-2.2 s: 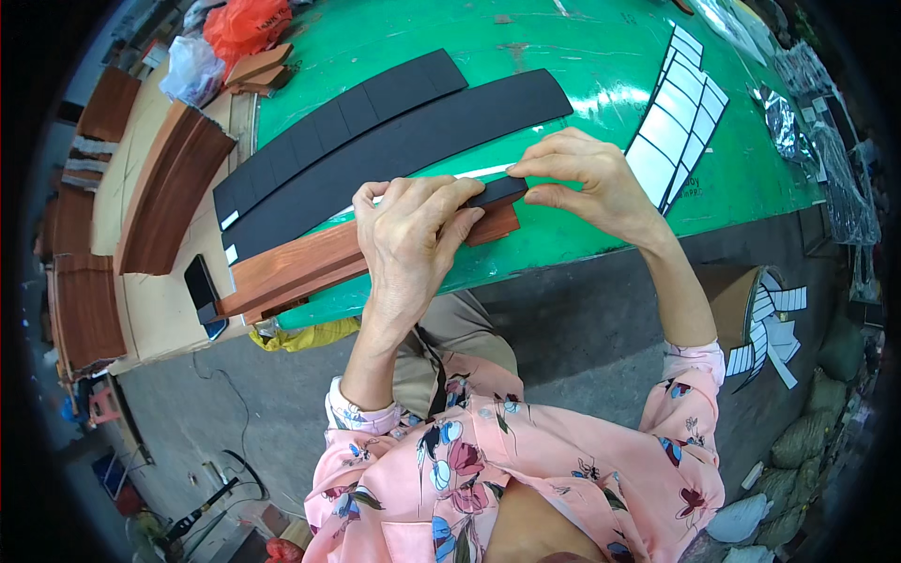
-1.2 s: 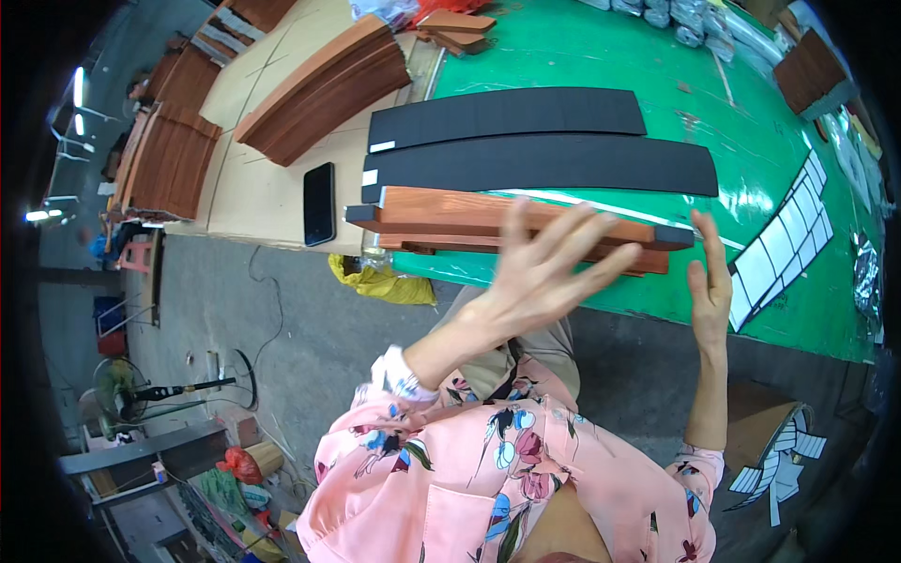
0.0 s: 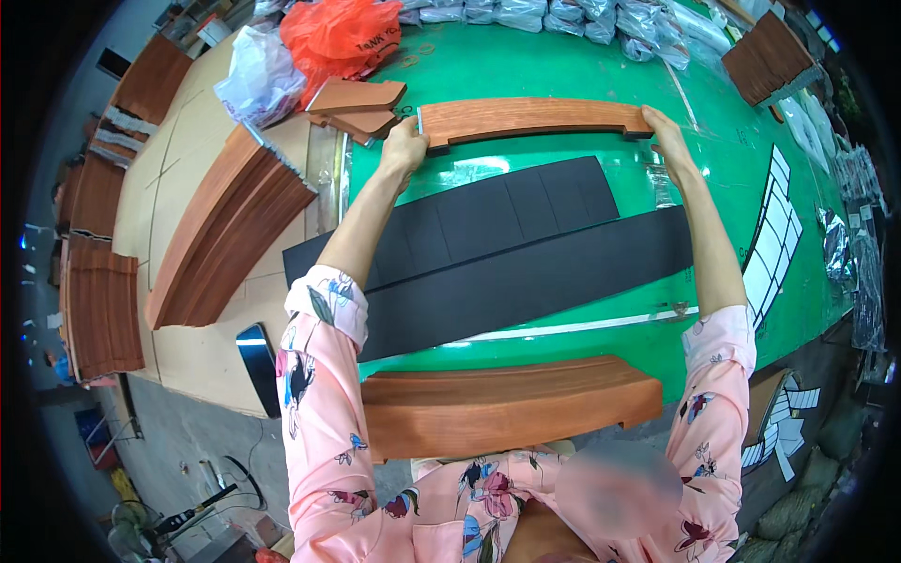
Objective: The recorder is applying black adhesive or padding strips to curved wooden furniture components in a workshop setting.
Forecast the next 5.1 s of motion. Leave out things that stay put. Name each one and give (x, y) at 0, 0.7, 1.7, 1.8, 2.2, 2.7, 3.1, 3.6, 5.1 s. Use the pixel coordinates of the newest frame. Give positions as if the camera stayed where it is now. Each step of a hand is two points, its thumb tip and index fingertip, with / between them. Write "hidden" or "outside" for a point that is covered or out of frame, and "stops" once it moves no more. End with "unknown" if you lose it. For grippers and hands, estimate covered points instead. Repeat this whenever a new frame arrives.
curved wooden piece: (507, 405) (507, 405) (463, 402) (460, 404) (468, 415) (471, 409) (476, 418) (476, 418) (491, 404)
left hand: (426, 138)/(419, 122) (317, 327)/(325, 291) (368, 467)/(348, 429) (363, 468)/(345, 428) (367, 471)/(346, 434) (369, 460)/(347, 429) (318, 372)/(304, 356) (327, 362)/(314, 349) (349, 465)/(322, 432)
right hand: (645, 110)/(642, 107) (665, 193)/(650, 180) (454, 447)/(442, 414) (451, 447)/(443, 418) (454, 442)/(435, 425) (470, 449)/(444, 428) (372, 366)/(358, 339) (362, 343)/(340, 328) (393, 475)/(369, 466)

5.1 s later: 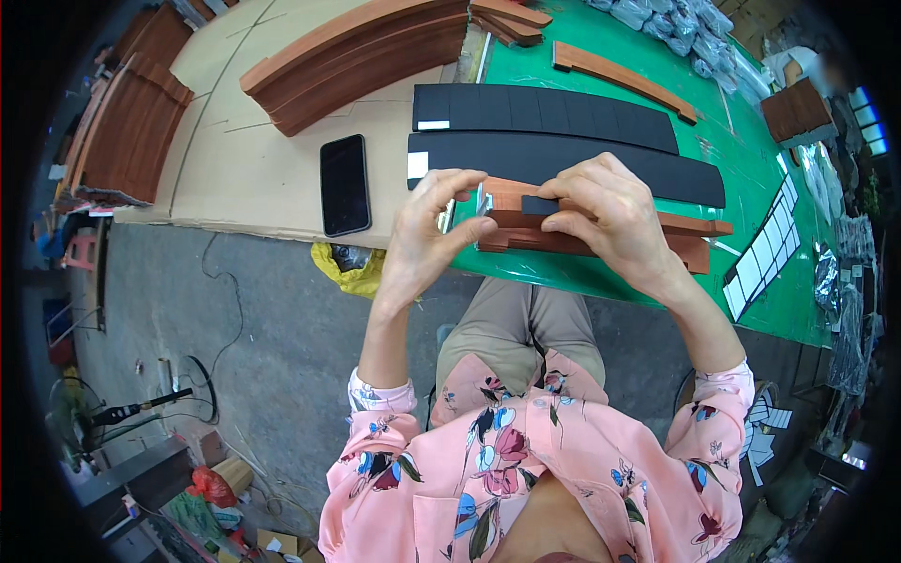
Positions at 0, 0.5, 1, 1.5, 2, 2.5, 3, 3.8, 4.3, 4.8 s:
small black adhesive pad: (539, 205) (512, 197) (509, 199) (508, 202) (507, 201) (508, 202) (512, 206) (508, 199) stops
small black adhesive pad: hidden hidden hidden hidden hidden hidden hidden hidden (430, 111) (585, 84)
left hand: (492, 224)/(480, 178) (501, 221)/(492, 194) (500, 222)/(494, 194) (498, 224)/(493, 196) (498, 226)/(493, 194) (498, 224)/(492, 196) (491, 220)/(499, 199) (438, 156)/(432, 135) (436, 154)/(432, 133) (399, 151)/(396, 132)
right hand: (556, 224)/(553, 193) (531, 215)/(516, 180) (526, 219)/(523, 189) (526, 222)/(525, 194) (524, 219)/(524, 194) (523, 225)/(523, 196) (535, 228)/(527, 207) (443, 125)/(439, 117) (441, 111)/(441, 108) (607, 95)/(597, 96)

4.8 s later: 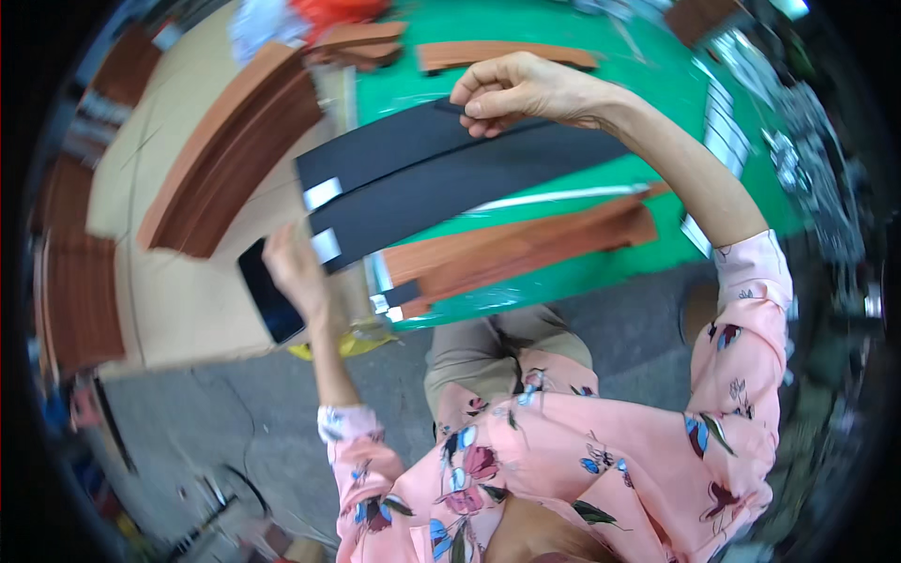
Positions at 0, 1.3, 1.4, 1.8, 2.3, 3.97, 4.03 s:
small black adhesive pad: (450, 106) (647, 212) (644, 212) (644, 215) (644, 216) (651, 206) (652, 206)
left hand: (304, 243)/(293, 225) (626, 227)/(625, 209) (628, 227)/(624, 209) (629, 228)/(627, 211) (634, 230)/(630, 212) (634, 221)/(647, 211) (636, 219)/(647, 209)
right hand: (478, 110)/(470, 111) (659, 219)/(657, 202) (658, 220)/(656, 203) (658, 221)/(656, 205) (658, 221)/(655, 206) (653, 217)/(651, 194) (655, 216)/(653, 194)

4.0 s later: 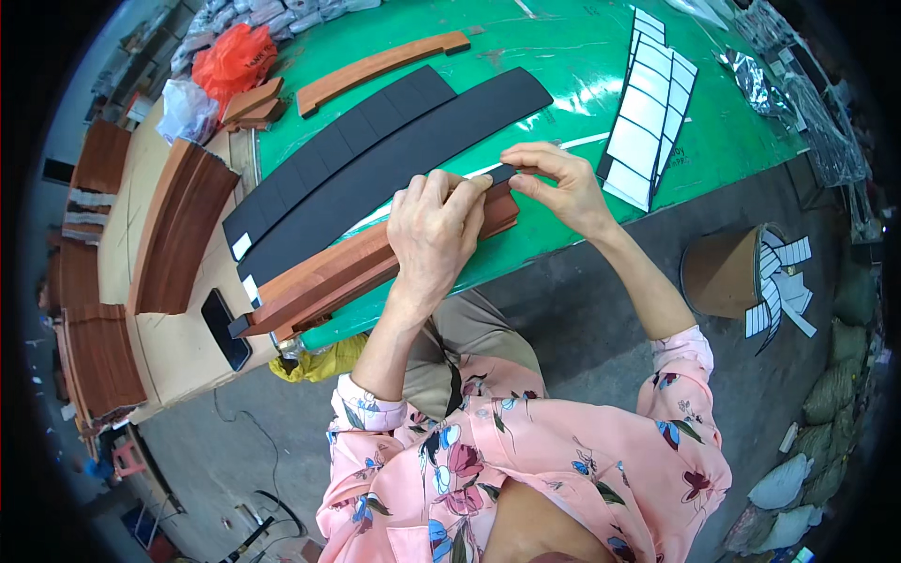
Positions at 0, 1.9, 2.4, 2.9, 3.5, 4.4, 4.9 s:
curved wooden piece: (369, 263) (369, 268) (368, 267) (366, 268) (364, 268) (358, 259) (327, 221)
small black adhesive pad: (238, 327) (238, 327) (238, 327) (238, 327) (239, 330) (266, 313) (241, 314)
small black adhesive pad: (500, 175) (496, 177) (496, 177) (496, 178) (490, 180) (479, 186) (488, 150)
right hand: (513, 184)/(507, 158) (515, 170)/(518, 162) (513, 168)/(522, 162) (514, 172)/(529, 163) (522, 192)/(505, 162) (521, 157)/(513, 148) (545, 121)/(535, 122)

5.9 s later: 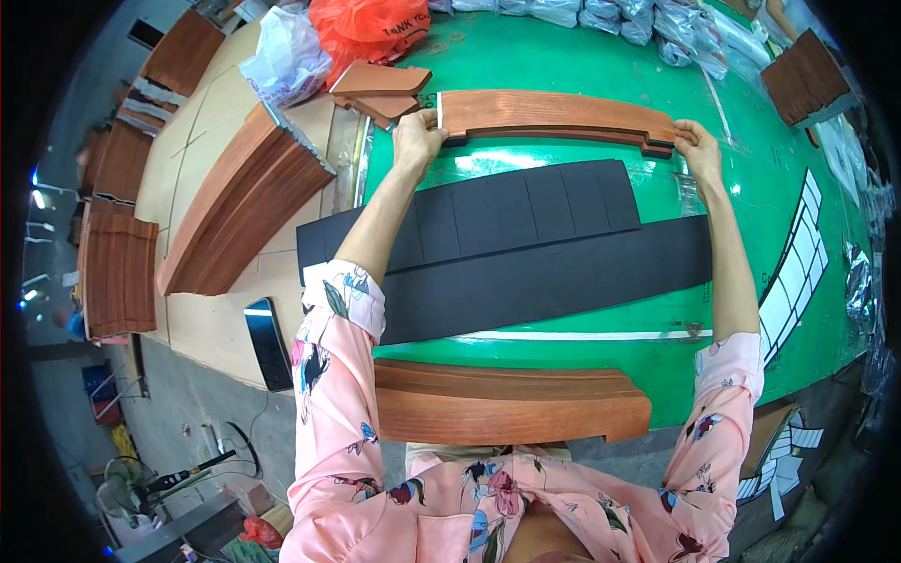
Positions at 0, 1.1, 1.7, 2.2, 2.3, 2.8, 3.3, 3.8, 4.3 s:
small black adhesive pad: hidden hidden hidden hidden hidden hidden (325, 434) (407, 463) (431, 407)
left hand: (449, 132)/(441, 113) (443, 132)/(437, 123) (289, 310)/(293, 280) (335, 342)/(330, 327) (339, 339)/(333, 327) (334, 347)/(324, 341) (326, 422)/(306, 377) (347, 429)/(333, 382) (332, 250)/(329, 239)
right hand: (677, 141)/(674, 124) (666, 152)/(671, 139) (714, 182)/(705, 167) (410, 340)/(413, 326) (388, 337)/(381, 319) (382, 325)/(366, 306) (338, 431)/(300, 424) (426, 467)/(409, 458) (445, 420)/(425, 400)

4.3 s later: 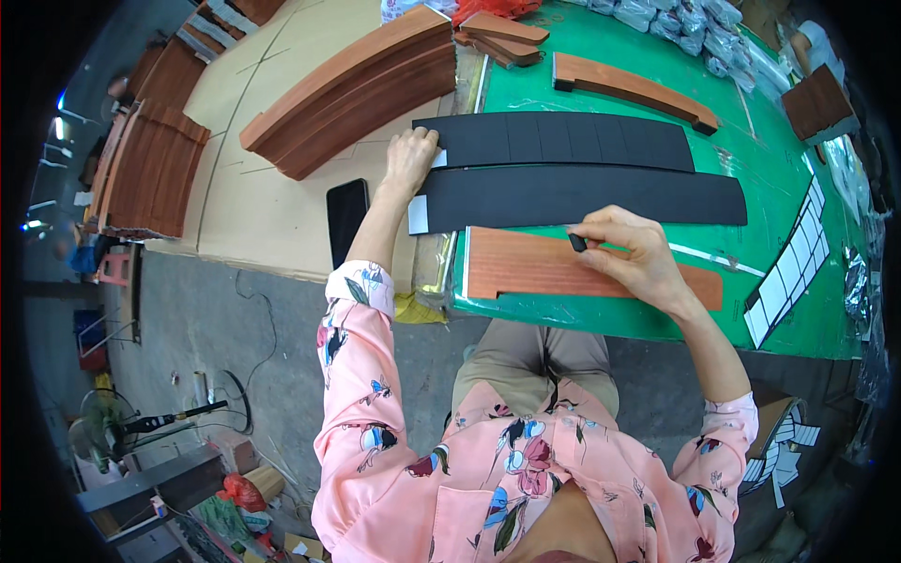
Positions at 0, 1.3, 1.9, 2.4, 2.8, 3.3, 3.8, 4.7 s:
curved wooden piece: (591, 270) (591, 270) (607, 270) (611, 269) (604, 265) (599, 272) stops
small black adhesive pad: (577, 242) (768, 299) (731, 295) (747, 268) (747, 263) (508, 266) (497, 264) (493, 265)
small black adhesive pad: hidden (418, 222) (426, 250) (432, 225) (428, 224) (445, 223) stops
left hand: (434, 150)/(433, 140) (432, 272)/(401, 217) (456, 281)/(420, 239) (469, 265)/(427, 210) (470, 273)/(426, 212) (487, 275)/(436, 209) (492, 278)/(442, 207) (492, 279)/(443, 208)
right hand: (586, 257)/(575, 232) (760, 304)/(763, 286) (723, 305)/(729, 287) (743, 279)/(742, 262) (733, 278)/(744, 253) (520, 282)/(515, 255) (510, 278)/(503, 252) (505, 279)/(500, 253)

